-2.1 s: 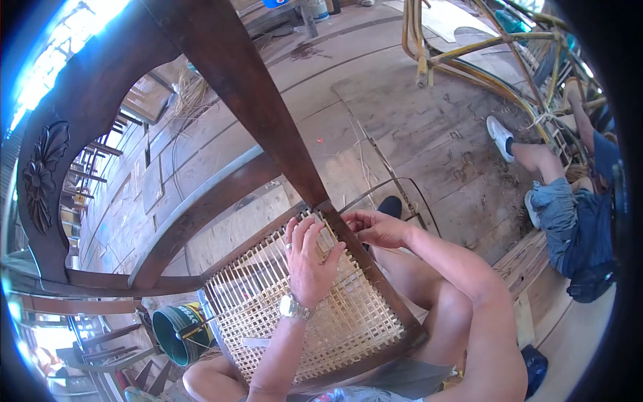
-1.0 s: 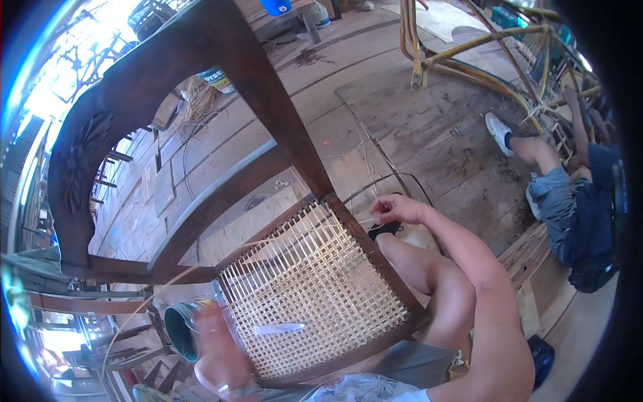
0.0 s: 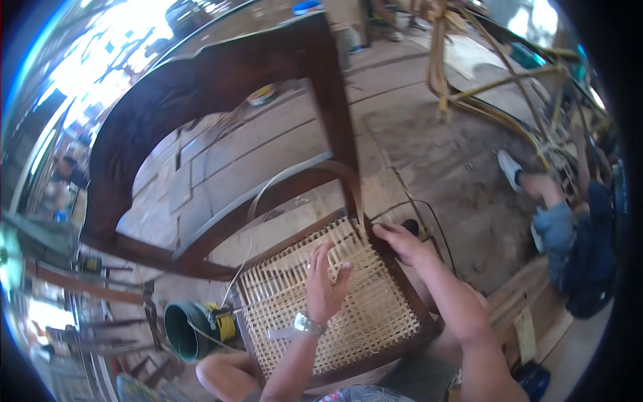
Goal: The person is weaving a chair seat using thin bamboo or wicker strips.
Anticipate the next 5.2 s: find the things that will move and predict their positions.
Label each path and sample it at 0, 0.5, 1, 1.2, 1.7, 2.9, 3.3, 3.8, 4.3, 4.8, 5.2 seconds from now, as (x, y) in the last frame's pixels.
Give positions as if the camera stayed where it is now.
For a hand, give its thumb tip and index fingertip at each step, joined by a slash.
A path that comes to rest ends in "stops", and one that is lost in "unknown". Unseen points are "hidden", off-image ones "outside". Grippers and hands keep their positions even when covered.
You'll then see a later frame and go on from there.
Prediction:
thin cane strip: (286, 173) (279, 247) (326, 269) (321, 279) (272, 299) (226, 342) (248, 333) (421, 308) (408, 239) (381, 244) (355, 240)
small metal knife: (287, 333) (287, 333) (287, 333) (287, 333) (287, 333) (287, 333) (287, 333) (287, 333) (303, 331) (294, 329) (320, 241)
left hand: (349, 263)/(328, 239) (356, 226)/(357, 231) (307, 275)/(315, 274) (300, 286)/(310, 283) (221, 336)/(229, 334) (198, 357)/(204, 358) (171, 358)/(174, 355) (376, 283)/(383, 283) (316, 336)/(308, 318) (291, 328)/(286, 323) (339, 242)/(337, 242)
right hand: (380, 225)/(373, 229) (379, 230)/(367, 240) (379, 230)/(371, 237) (381, 231)/(385, 228) (333, 278)/(338, 272) (289, 305)/(286, 306) (378, 255)/(396, 267) (364, 274)/(369, 266) (423, 229)/(423, 227) (364, 234)/(357, 232) (359, 243)/(354, 243)

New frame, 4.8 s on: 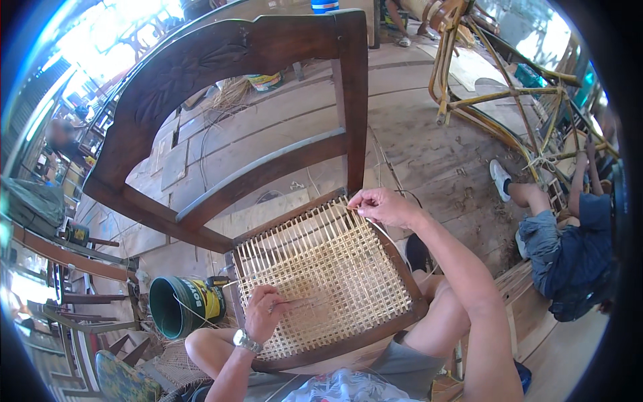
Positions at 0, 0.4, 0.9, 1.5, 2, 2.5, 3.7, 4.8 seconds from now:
thin cane strip: (374, 223) (350, 218) (381, 230) stops
small metal knife: (286, 305) (319, 215) (325, 223) (337, 226) (346, 227) hidden (349, 223) (327, 225)
left hand: (282, 304)/(278, 299) (336, 217)/(333, 219) (316, 225)/(314, 230) (335, 215)/(332, 220) (341, 227)/(334, 232) (346, 218)/(340, 222) (352, 227)/(339, 223) (327, 234)/(323, 232)
right hand: (359, 213)/(351, 211) (354, 221)/(349, 220) (358, 206)/(360, 205) (356, 206)/(363, 204) (353, 210)/(365, 207) (357, 210)/(369, 207) (383, 214)/(387, 212) (355, 211)/(357, 210)

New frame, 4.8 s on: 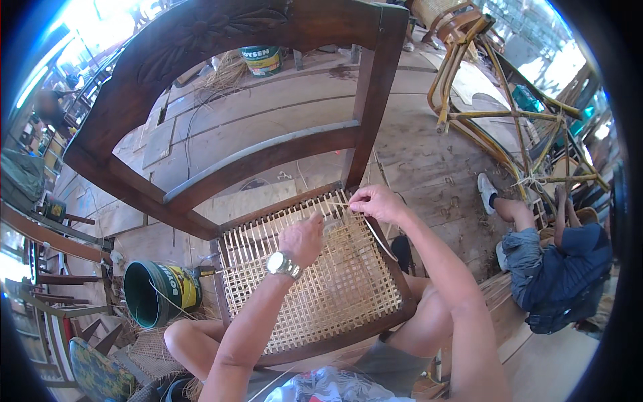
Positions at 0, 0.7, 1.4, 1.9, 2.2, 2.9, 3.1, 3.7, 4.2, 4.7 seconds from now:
thin cane strip: (374, 231) (380, 234) (376, 233) (378, 236) (378, 236) (390, 240) (386, 245) (377, 236) (334, 208) (330, 211)
small metal knife: (325, 218) (332, 226) (336, 222) (339, 221) (338, 223) (341, 218) (311, 231) hidden hidden (321, 228)
left hand: (323, 227)/(318, 225) (328, 227)/(316, 232) (333, 221)/(323, 226) (336, 224)/(327, 221) (337, 225)/(327, 223) (338, 216)/(328, 222) (308, 231)/(297, 241) (308, 222)/(300, 227) (316, 220)/(313, 223) (317, 231)/(308, 237)
right hand: (352, 207)/(353, 206) (337, 208)/(349, 204) (345, 209)/(356, 204) (366, 212)/(370, 209) (367, 212)/(371, 211) (353, 219)/(356, 212) (356, 218)/(357, 214) (337, 196)/(336, 199) (327, 205)/(332, 202) (327, 208)/(338, 204)

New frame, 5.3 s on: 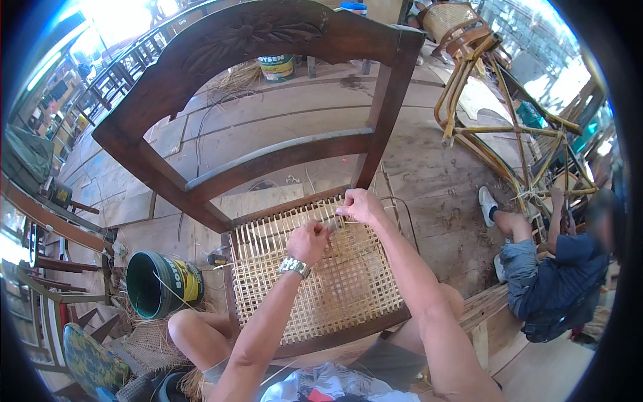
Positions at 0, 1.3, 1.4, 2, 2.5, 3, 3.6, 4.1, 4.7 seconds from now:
thin cane strip: (340, 214) (354, 220) (352, 219) (318, 200) (329, 217) (327, 219) (333, 217) (338, 216) (341, 222)
small metal knife: (331, 226) (341, 225) (337, 223) (277, 225) (300, 230) (320, 233) (322, 231) (323, 228) (326, 228)
left hand: (330, 230)/(320, 235) (336, 226)/(325, 227) (336, 222)/(324, 226) (274, 227)/(269, 227) (315, 228)/(311, 230) (316, 235)/(308, 240) (321, 230)/(314, 235) (324, 232)/(316, 231) (322, 234)/(319, 229)
right hand: (338, 211)/(351, 208) (350, 225)/(353, 219) (348, 225)/(350, 220) (326, 209)/(327, 205) (326, 215)/(334, 212) (325, 217)/(335, 213) (330, 214)/(341, 212) (347, 213)/(348, 212) (351, 220)/(354, 218)

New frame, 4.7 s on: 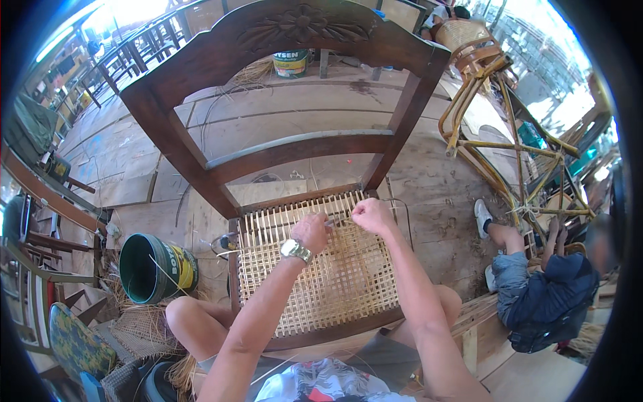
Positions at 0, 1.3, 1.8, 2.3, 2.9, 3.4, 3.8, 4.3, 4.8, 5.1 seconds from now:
thin cane strip: (345, 218) (325, 214) (320, 217) (323, 216) (326, 204) (339, 220) (330, 219) (307, 219) stops
small metal knife: (330, 222) (315, 226) (314, 230) (316, 228) (318, 227) (319, 227) (319, 226) (244, 277) (300, 230) (307, 231)
left hand: (326, 228)/(323, 223) (305, 224)/(303, 228) (309, 230)/(300, 235) (314, 225)/(306, 228) (316, 231)/(306, 229) (315, 231)/(307, 228) (317, 226)/(307, 225) (239, 281)/(237, 288) (297, 228)/(288, 233) (305, 230)/(294, 233)
right hand: (355, 216)/(357, 215) (328, 208)/(335, 208) (319, 213)/(328, 211) (323, 212)/(332, 210) (332, 206)/(334, 205) (350, 217)/(353, 217) (334, 223)/(337, 222) (319, 227)/(318, 223) (317, 211)/(322, 210) (308, 217)/(318, 214)

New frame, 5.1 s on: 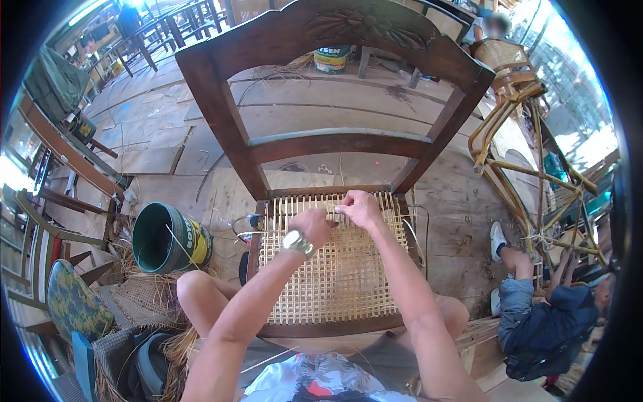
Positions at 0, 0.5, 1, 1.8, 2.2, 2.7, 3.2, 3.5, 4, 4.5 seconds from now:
thin cane strip: (337, 213) (341, 211) (342, 212) (348, 216) (349, 213) (348, 216) (345, 216) (323, 227) (331, 213) (329, 212)
small metal knife: (334, 223) (335, 216) (338, 221) (339, 219) (337, 220) (332, 220) (327, 221) (268, 273) (313, 218) (320, 224)
left hand: (333, 221)/(321, 223) (337, 219)/(324, 223) (336, 221)/(324, 224) (334, 224)/(327, 220) (337, 225)/(329, 220) (336, 224)/(326, 221) (328, 221)/(313, 231) (264, 279)/(257, 286) (312, 219)/(309, 220) (317, 223)/(309, 228)
right hand: (336, 209)/(346, 207) (343, 208)/(351, 206) (346, 209)/(354, 206) (348, 219)/(353, 217) (359, 215)/(364, 216) (350, 217)/(357, 219) (353, 221)/(351, 217) (332, 223)/(335, 219) (336, 201)/(339, 202) (329, 211)/(338, 208)

